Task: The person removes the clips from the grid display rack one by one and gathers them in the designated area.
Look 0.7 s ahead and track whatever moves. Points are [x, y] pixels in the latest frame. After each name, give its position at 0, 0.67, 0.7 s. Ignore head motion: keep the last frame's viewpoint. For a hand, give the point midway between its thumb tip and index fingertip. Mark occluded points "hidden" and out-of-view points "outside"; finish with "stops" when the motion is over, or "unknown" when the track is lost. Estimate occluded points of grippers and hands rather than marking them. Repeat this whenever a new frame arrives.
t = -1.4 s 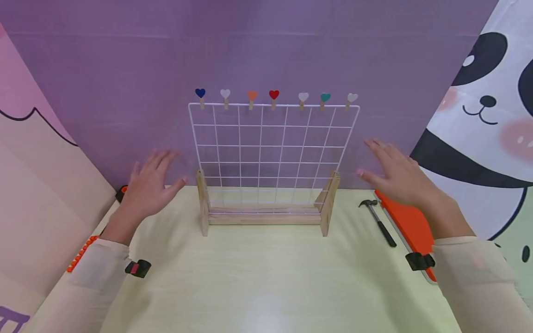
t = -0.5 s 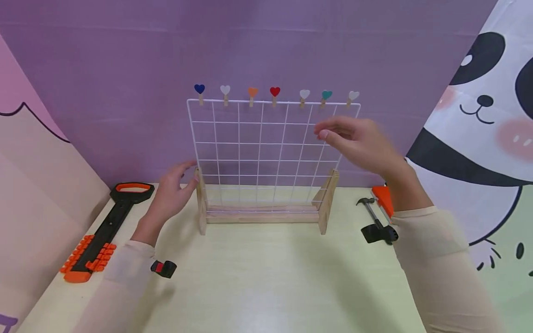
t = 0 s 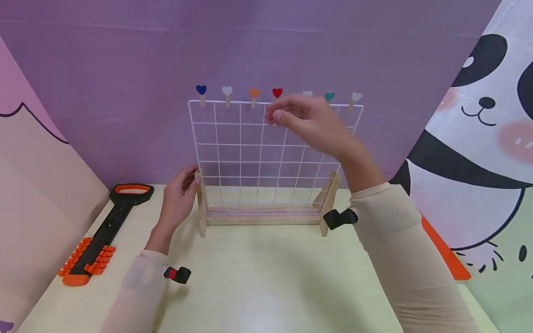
right hand: [281, 117] [243, 80] [240, 79]

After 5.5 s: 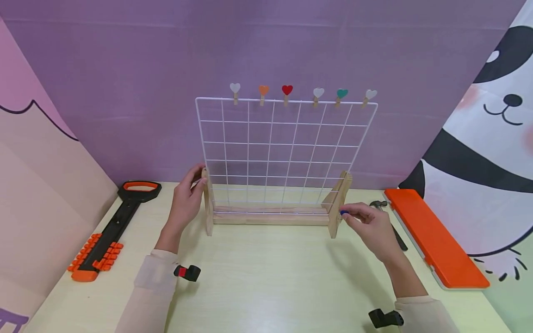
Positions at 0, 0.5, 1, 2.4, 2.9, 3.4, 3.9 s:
blue heart clip: [342, 215] [346, 232] [345, 239] stops
right hand: [348, 210] [352, 227] [350, 234] [353, 211] [339, 181] [312, 146] [293, 103]

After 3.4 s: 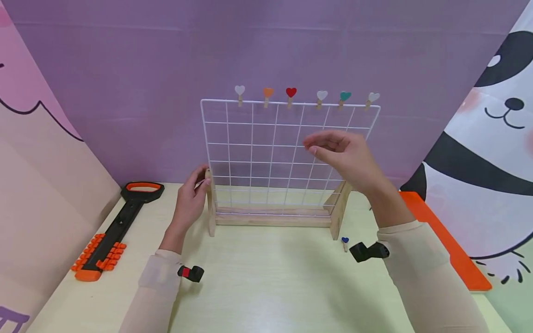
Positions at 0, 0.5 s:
right hand: [316, 148] [297, 105]

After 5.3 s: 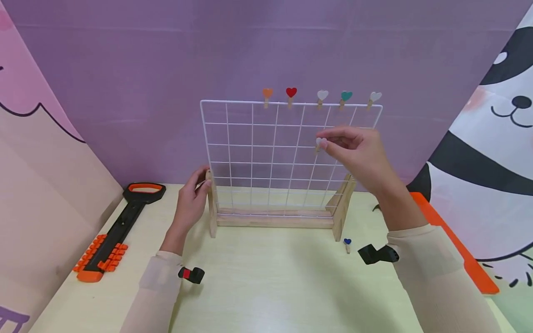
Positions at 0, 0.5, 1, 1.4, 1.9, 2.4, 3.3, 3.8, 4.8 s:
white heart clip: [319, 145] [338, 189] [351, 215] [358, 228] [360, 244] [354, 258] [353, 259] stops
right hand: [326, 143] [344, 184] [357, 209] [364, 221] [365, 236] [359, 249] [356, 252] [356, 253] [357, 219]

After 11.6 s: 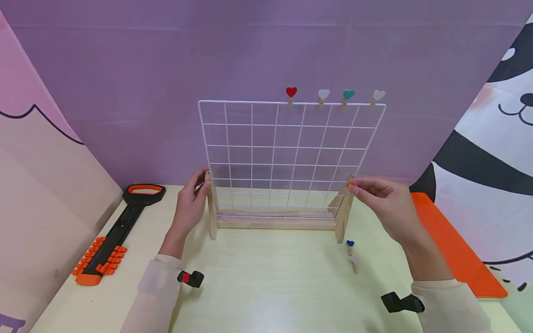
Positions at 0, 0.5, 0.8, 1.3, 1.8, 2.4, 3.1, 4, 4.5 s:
orange heart clip: [350, 190] [360, 208] [361, 221] [364, 237] [364, 245] stops
right hand: [357, 187] [365, 205] [367, 215] [370, 230] [365, 238] [363, 238] [372, 229] [360, 151] [348, 108]

